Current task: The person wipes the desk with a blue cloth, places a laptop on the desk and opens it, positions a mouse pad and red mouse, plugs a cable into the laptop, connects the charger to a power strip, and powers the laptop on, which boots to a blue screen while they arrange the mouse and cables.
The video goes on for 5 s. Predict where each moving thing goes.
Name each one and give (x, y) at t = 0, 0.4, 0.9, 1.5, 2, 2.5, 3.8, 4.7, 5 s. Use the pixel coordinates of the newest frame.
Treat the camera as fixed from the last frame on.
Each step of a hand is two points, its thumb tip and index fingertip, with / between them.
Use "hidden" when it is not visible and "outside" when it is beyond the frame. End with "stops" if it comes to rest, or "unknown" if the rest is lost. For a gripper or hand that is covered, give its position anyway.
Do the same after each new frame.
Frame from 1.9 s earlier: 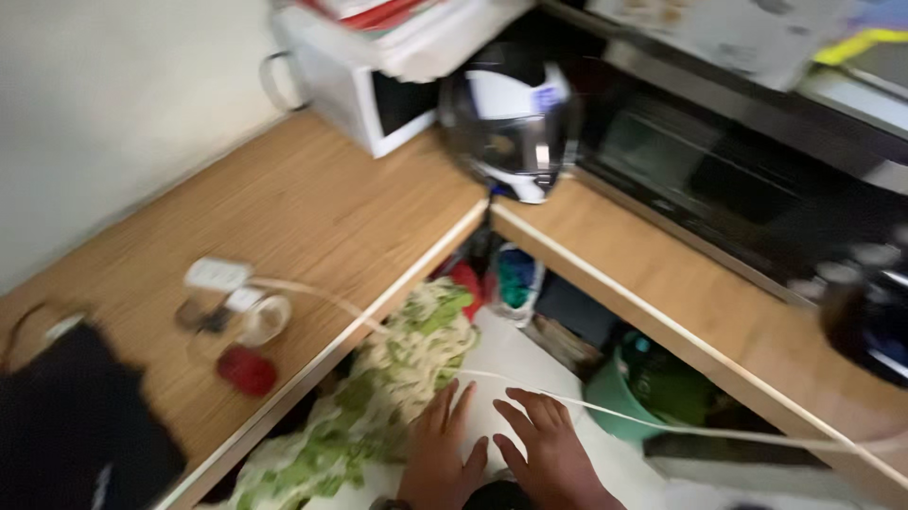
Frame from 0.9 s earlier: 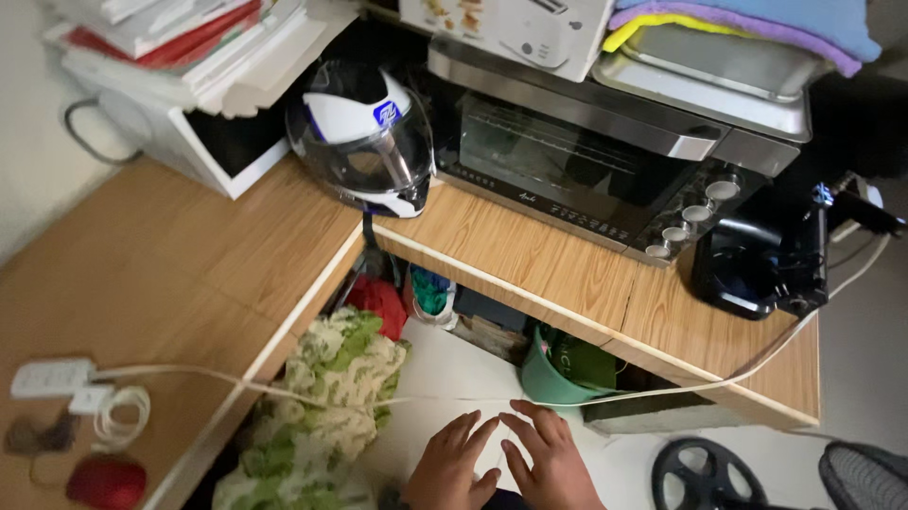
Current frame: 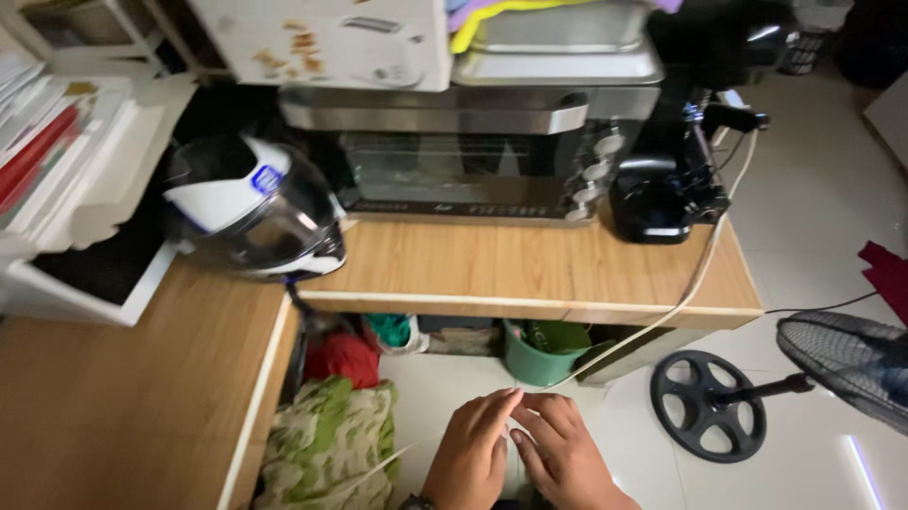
light blue cloth: outside outside outside (585, 276) (526, 496) outside outside stops
left hand: (497, 436)/(515, 390) (655, 168)/(663, 138) outside (573, 305)/(569, 297) outside/(509, 501) outside outside outside outside
right hand: (515, 437)/(510, 404) (655, 323)/(654, 299) (705, 375)/(699, 370) (667, 368)/(662, 323) (506, 469)/(478, 436) outside outside outside outside

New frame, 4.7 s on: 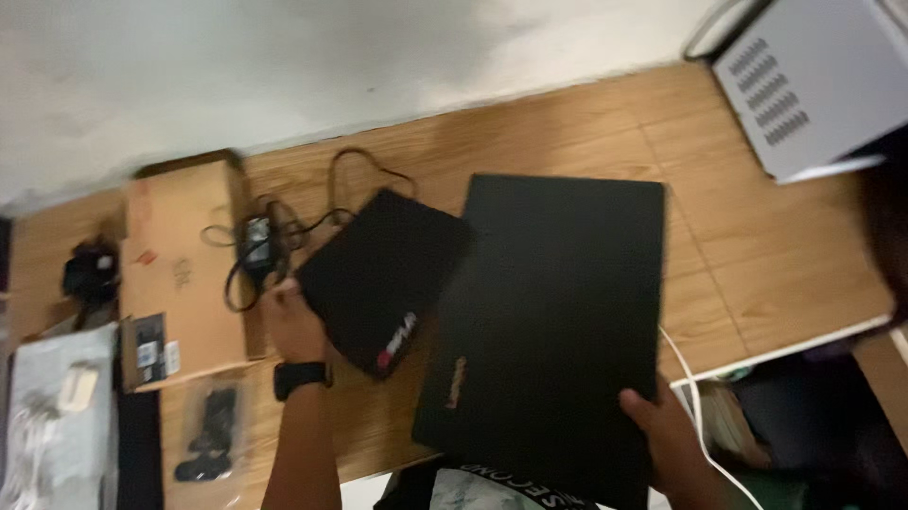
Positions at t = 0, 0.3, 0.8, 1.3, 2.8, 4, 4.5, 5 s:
light blue cloth: (529, 281) (529, 281) (608, 241) (669, 196) stops
black Lenovo laptop: (550, 333) (703, 348) (787, 398) (750, 400) (544, 346) (514, 333) (505, 357) (469, 326)
black Inplay mouse pad: (383, 280) (357, 269) stops
red wired mouse: hidden hidden (637, 319) (686, 264) stops
white power strip: hidden hidden (637, 229) (724, 191) stops
white charger with coiled cable: hidden hidden (657, 289) hidden (730, 260) stops
left hand: (290, 280)/(287, 286) (457, 362)/(414, 326) (631, 336)/(621, 265) (654, 269)/(646, 209) (438, 359)/(433, 314) (411, 340)/(403, 316) (477, 274)/(450, 266) (431, 334)/(420, 331)
right hand: (617, 386)/(626, 364) (765, 443)/(798, 463) (865, 496)/(858, 495) (809, 494)/(817, 491) (637, 423)/(642, 419) (578, 430)/(612, 377) (581, 424)/(624, 429) (540, 292)/(555, 276)

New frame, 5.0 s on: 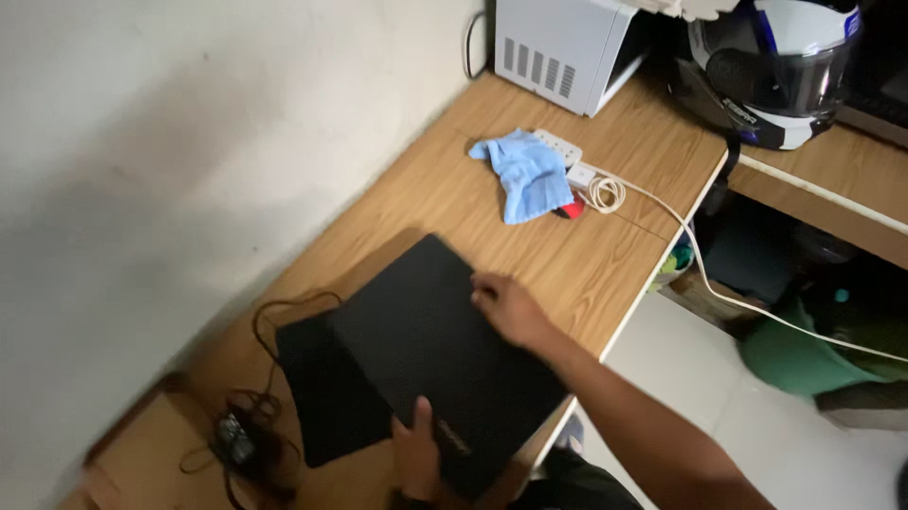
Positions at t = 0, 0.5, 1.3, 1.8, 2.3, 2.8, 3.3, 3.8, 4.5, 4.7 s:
black Lenovo laptop: (447, 361) (451, 341) (486, 327) (486, 333) (472, 335) (462, 298) (473, 285) (437, 287) (393, 237) (397, 237)
black Inplay mouse pad: (326, 397) (326, 397) (326, 397) (326, 397) (326, 397) (326, 397) (326, 397) (326, 397) (326, 397) (279, 388)
left hand: (423, 389)/(416, 397) (465, 385)/(454, 391) (402, 393)/(376, 384) (378, 408)/(386, 394) (395, 417)/(372, 388) (391, 424)/(367, 396) (391, 374)/(395, 399) (412, 387)/(420, 401) (367, 343)/(365, 347) (343, 382)/(338, 379)
right hand: (476, 295)/(479, 277) (540, 405)/(564, 376) (589, 371)/(603, 356) (529, 398)/(512, 364) (509, 277)/(494, 265) (446, 162)/(445, 145) (583, 312)/(593, 316) (561, 245)/(567, 263) (500, 206)/(502, 206) (500, 220)/(497, 213)

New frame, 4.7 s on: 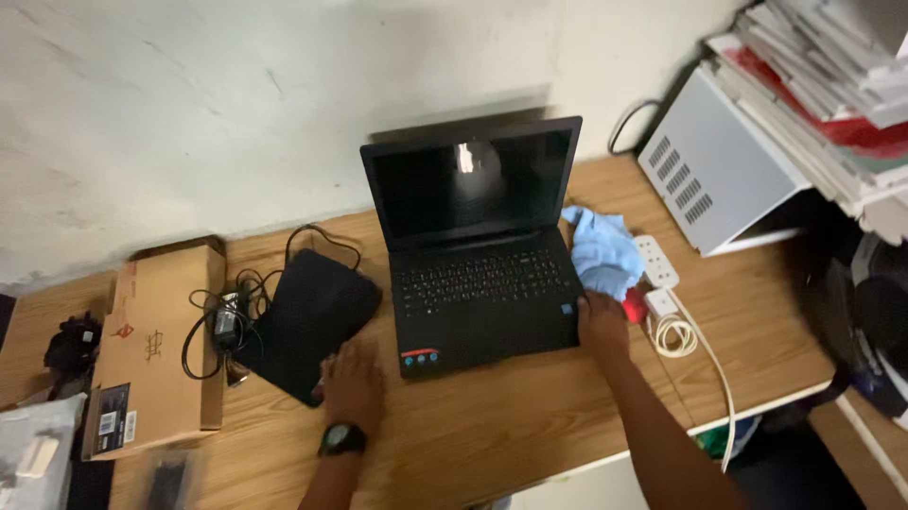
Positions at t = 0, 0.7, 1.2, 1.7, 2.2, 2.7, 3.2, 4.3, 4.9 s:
brown cardboard box: (156, 347) (156, 347) (156, 347) (108, 357) (72, 352) (3, 346) (407, 401) outside outside
left hand: (360, 354)/(357, 348) (399, 375)/(390, 365) (301, 401)/(313, 393) (96, 396)/(83, 393) (88, 385)/(85, 392) (64, 446)/(73, 425) (384, 463)/(369, 438) outside/(841, 261) (717, 352)/(699, 323)
right hand: (583, 300)/(585, 292) (589, 324)/(590, 307) (574, 340)/(575, 325) (264, 440)/(275, 429) (177, 414)/(216, 390) (208, 450)/(246, 398) outside/(521, 464) outside outside

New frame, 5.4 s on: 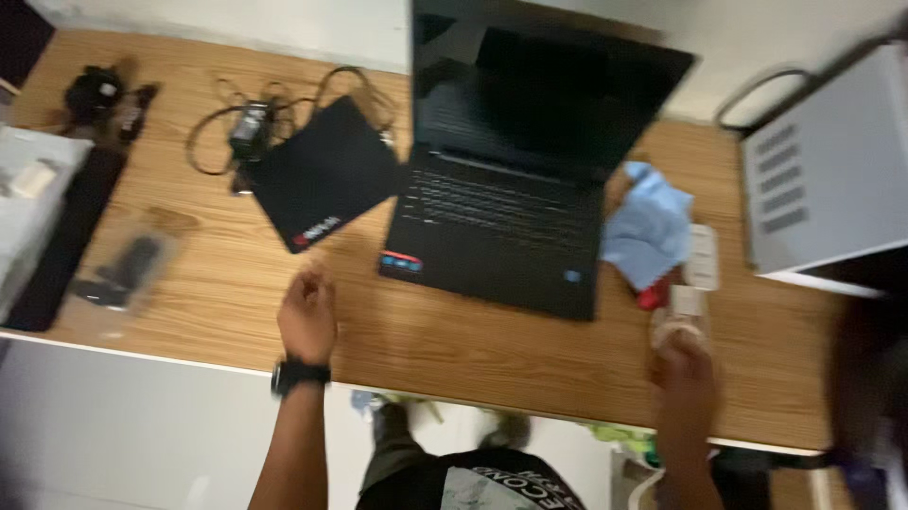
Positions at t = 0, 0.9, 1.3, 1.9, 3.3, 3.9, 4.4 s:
black Lenovo laptop: (511, 177) (522, 175) (505, 156) (447, 147) (448, 170) stops
black Inplay mouse pad: (322, 173) (304, 250) (297, 313) (398, 365) (548, 371) (543, 364) (537, 363)
left hand: (325, 278)/(321, 279) (257, 281)/(234, 274) (285, 367)/(252, 355) (345, 381)/(335, 354) (479, 363)/(443, 328) (502, 435)/(508, 368) (508, 432)/(507, 368)
right hand: (677, 356)/(670, 350) (614, 271)/(607, 281) (588, 254)/(586, 257) (542, 232)/(534, 240) (606, 358)/(636, 341) (540, 378)/(566, 348) (528, 370)/(555, 340)

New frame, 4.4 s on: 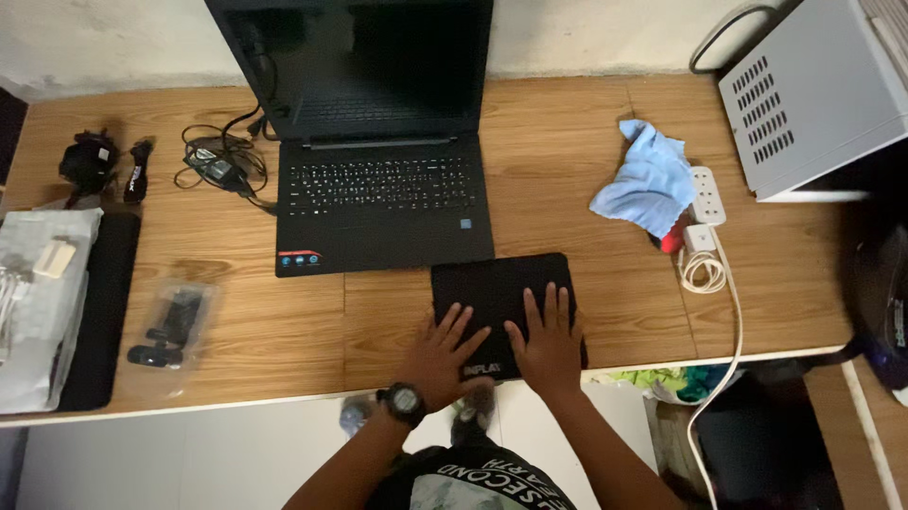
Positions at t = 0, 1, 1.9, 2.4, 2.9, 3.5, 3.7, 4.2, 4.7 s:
black Inplay mouse pad: (506, 315) (515, 340) stops
red wired mouse: (670, 239) (670, 239) (658, 243) (592, 315) (491, 354) (491, 354) (491, 354) (491, 354) hidden
left hand: (496, 387)/(487, 328) (311, 324)/(315, 308) (437, 308)/(442, 310) (564, 290)/(588, 323) (542, 287)/(555, 302) (509, 311)/(512, 309) (519, 319)/(520, 301) (520, 314)/(527, 305) (514, 280)/(525, 263)
right hand: (508, 326)/(528, 292) (456, 317)/(459, 303) (635, 251)/(678, 240) (574, 371)/(626, 344) (483, 389)/(533, 364) (526, 313)/(554, 290) (526, 315)/(551, 297) (566, 309)/(587, 288) (536, 305)/(552, 288)

